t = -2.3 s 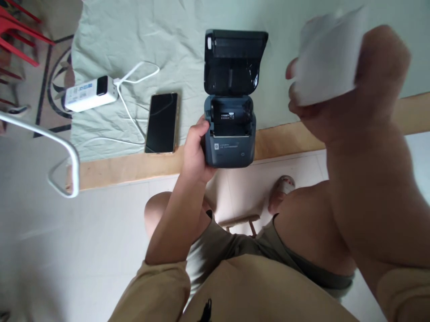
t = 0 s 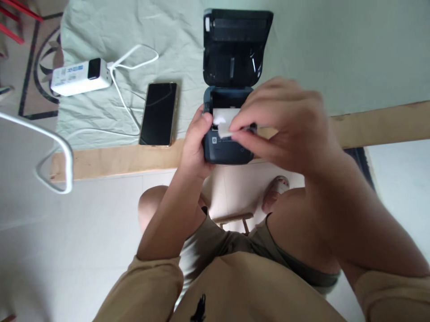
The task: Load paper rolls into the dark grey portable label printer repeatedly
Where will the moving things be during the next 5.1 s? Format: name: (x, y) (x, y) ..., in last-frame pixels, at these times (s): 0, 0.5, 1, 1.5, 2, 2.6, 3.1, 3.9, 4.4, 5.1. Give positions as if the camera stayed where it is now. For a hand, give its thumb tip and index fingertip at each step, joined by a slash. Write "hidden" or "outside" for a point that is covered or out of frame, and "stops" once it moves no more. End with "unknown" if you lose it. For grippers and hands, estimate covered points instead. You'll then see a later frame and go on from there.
dark grey portable label printer: (227, 123) (236, 125) (229, 128) (233, 130) (234, 130) (235, 130) (230, 129) (238, 130) stops
thin white paper roll with wide black core: (226, 119) (238, 124) (229, 159) (232, 160) (234, 159) (233, 156) (226, 151) (240, 121) (273, 90) (318, 82)
left hand: (211, 112)/(219, 109) (231, 135)/(221, 95) unknown
right hand: (235, 130)/(233, 137) (275, 71)/(285, 14) (240, 122)/(240, 94) (234, 139)/(240, 94) (235, 140)/(240, 95) (241, 129)/(243, 84) (244, 138)/(236, 82) (247, 110)/(247, 109) (280, 107)/(279, 65) (313, 95)/(327, 56)

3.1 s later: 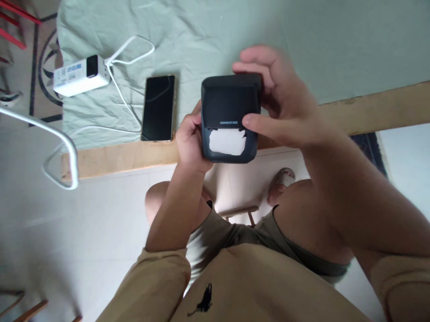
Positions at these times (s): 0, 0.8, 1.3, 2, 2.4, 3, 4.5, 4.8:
dark grey portable label printer: (230, 118) (238, 119) (237, 119) (237, 116) (238, 115) (239, 116) (236, 116) (235, 116)
thick white paper roll with small core: (284, 79) (284, 79) (284, 79) (284, 79) (279, 82) (301, 38) (240, 136) (238, 146)
thin white paper roll with wide black core: (227, 141) (239, 109) (273, 71) (325, 58) stops
left hand: (206, 115)/(210, 112) (216, 103)/(229, 93) (216, 105)/(226, 95) (213, 101)/(228, 90) (210, 99)/(226, 96) (218, 100)/(228, 93) (229, 129)/(223, 106) (226, 112)/(226, 100)
right hand: (244, 126)/(234, 65) (247, 96)/(248, 96) (282, 88)/(280, 39) (320, 77)/(336, 30) (268, 96)/(258, 74) (275, 91)/(275, 29) (255, 121)/(242, 93) (241, 122)/(241, 74)

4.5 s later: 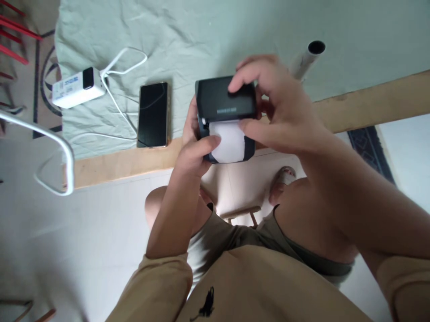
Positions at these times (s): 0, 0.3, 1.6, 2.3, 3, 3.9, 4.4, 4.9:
thick white paper roll with small core: (228, 140) (225, 151) (215, 142) (240, 124) (294, 63) (265, 89) stops
thin white paper roll with wide black core: (308, 61) (308, 61) (308, 61) (308, 61) hidden (306, 54) (277, 49) (231, 115)
left hand: (220, 133)/(212, 111) (214, 117)/(215, 105) (189, 106)/(206, 114) (219, 117)/(225, 101) (206, 109)/(216, 98) (207, 106)/(218, 96) (212, 106)/(216, 97) (214, 108)/(221, 97)
right hand: (244, 124)/(229, 98) (230, 126)/(227, 79) (236, 127)/(226, 56) (238, 127)/(238, 115) (272, 83)/(282, 65) (301, 69)/(324, 16) (265, 89)/outside (241, 115)/(238, 124)

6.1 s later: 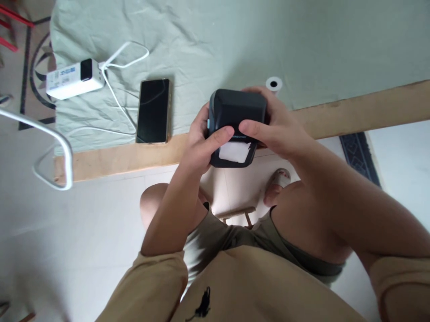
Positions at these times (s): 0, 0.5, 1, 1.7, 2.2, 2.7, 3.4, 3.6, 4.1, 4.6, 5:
dark grey portable label printer: (235, 125) (227, 114) (215, 114) (218, 112) (218, 112) (211, 113) (211, 109) (212, 110) (211, 111) (211, 115) (214, 114)
thick white paper roll with small core: (273, 87) (273, 87) (273, 87) (273, 87) (273, 87) (273, 87) (273, 87) (254, 91) (270, 55) (197, 97) (206, 103)
thin white paper roll with wide black core: (234, 152) (227, 139) (213, 137) (217, 105) (221, 108) (242, 92) (282, 60) stops
left hand: (231, 128)/(229, 109) (189, 98)/(219, 98) (186, 105)/(206, 106) (190, 103)/(214, 104) (200, 100)/(214, 96) (186, 103)/(206, 104) (188, 99)/(207, 98) (187, 100)/(210, 98) (190, 102)/(207, 100) (194, 104)/(206, 104) (199, 105)/(205, 105)
right hand: (236, 129)/(237, 98) (231, 106)/(239, 74) (220, 119)/(227, 69) outside/(250, 18) (225, 109)/(227, 107) unknown

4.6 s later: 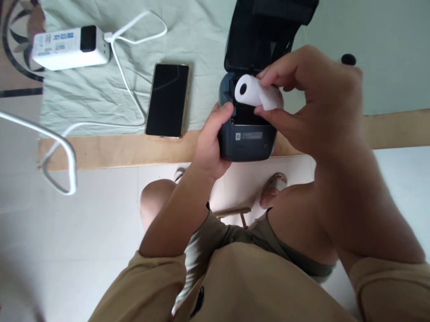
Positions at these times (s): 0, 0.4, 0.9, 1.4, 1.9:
thick white paper roll with small core: (257, 93) (260, 101) (250, 111) (254, 135) (256, 151)
left hand: (232, 99)/(244, 101) (237, 101)/(243, 102) (239, 114)/(236, 101) (246, 126)/(227, 78) (246, 111)/(239, 78)
right hand: (260, 109)/(263, 96) (265, 106)/(263, 105) (264, 133)/(264, 123) (259, 109)/(261, 84) (257, 127)/(258, 86)

